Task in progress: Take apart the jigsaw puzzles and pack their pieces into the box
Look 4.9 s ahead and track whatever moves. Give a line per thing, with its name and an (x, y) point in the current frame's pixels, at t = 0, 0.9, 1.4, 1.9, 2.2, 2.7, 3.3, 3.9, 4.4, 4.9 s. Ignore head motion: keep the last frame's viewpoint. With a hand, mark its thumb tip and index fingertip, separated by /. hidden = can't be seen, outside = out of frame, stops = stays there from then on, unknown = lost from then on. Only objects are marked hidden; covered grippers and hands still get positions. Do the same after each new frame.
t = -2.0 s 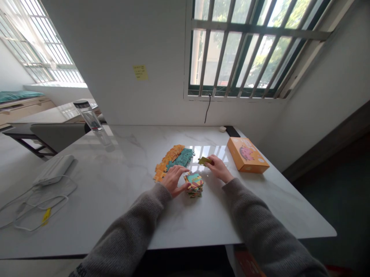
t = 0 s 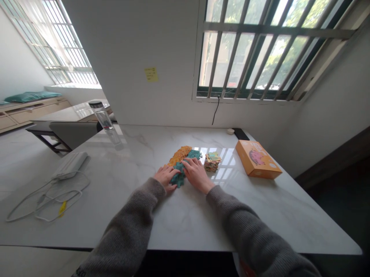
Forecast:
pile of teal puzzle pieces: (186, 165) (189, 163) (188, 161) (189, 157) stops
green and yellow puzzle piece: (213, 156) (213, 156) (213, 156) (213, 156) (213, 156) (212, 157) (215, 156) (190, 174) (193, 178) (194, 178)
left hand: (175, 185)/(179, 174) (178, 174)/(182, 171) (169, 187)/(168, 184) (176, 176)/(176, 170) (176, 175)/(177, 169) (175, 175)/(177, 171) (190, 170)/(192, 171) (188, 172)/(189, 170) (192, 186)/(191, 170) (193, 187)/(190, 175)
right hand: (184, 169)/(180, 163) (189, 174)/(187, 164) (186, 181)/(179, 175) (185, 173)/(180, 165) (185, 173)/(181, 164) (210, 162)/(213, 156) (215, 161)/(216, 158) (193, 184)/(192, 171) (198, 174)/(193, 169) (195, 184)/(191, 170)

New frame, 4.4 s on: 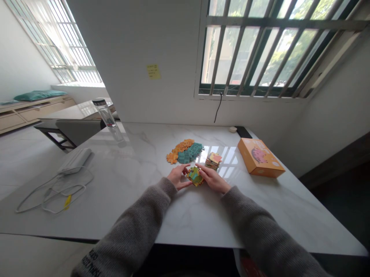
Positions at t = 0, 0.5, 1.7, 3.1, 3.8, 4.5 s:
green and yellow puzzle piece: (194, 175) (194, 175) (195, 171) (194, 175) (168, 176) (163, 176)
left hand: (192, 183)/(192, 167) (193, 184)/(190, 172) (192, 177)/(187, 170) (192, 183)/(193, 169) (167, 181)/(169, 174) (192, 181)/(194, 175)
right hand: (198, 171)/(193, 166) (195, 180)/(192, 167) (202, 172)/(195, 161) (196, 170)/(195, 170) (207, 169)/(202, 168) (201, 181)/(199, 169)

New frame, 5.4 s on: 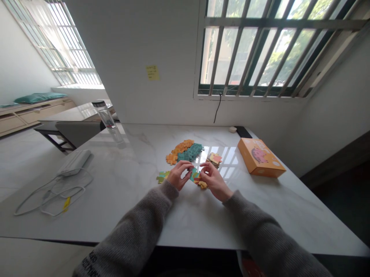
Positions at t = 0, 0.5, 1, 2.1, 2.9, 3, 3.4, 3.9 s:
teal and orange puzzle piece: (194, 175) (195, 169) (164, 175) (164, 177) hidden hidden hidden hidden
yellow puzzle piece: hidden hidden (204, 179) (201, 178) (164, 177) stops
teal and yellow puzzle piece: hidden hidden hidden hidden (204, 180) (205, 180) (202, 179) (195, 175)
left hand: (192, 172)/(194, 168) (194, 177)/(193, 168) (159, 180)/(162, 174) (199, 187)/(200, 174) (161, 183)/(161, 178) (163, 182)/(163, 176) (191, 186)/(192, 178) (197, 186)/(193, 176)
right hand: (199, 172)/(201, 168) (199, 170)/(200, 164) (207, 171)/(203, 171) (205, 185)/(199, 175) (209, 185)/(201, 179) (209, 185)/(201, 178) (204, 184)/(199, 174) (200, 174)/(197, 166)

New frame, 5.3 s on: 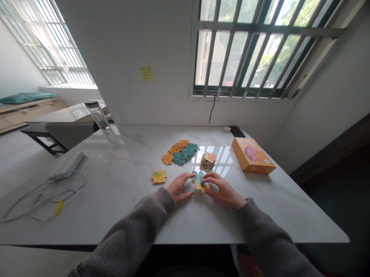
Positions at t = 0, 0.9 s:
left hand: (192, 192)/(196, 177) (185, 183)/(190, 176)
right hand: (205, 190)/(202, 183) (200, 185)/(196, 173)

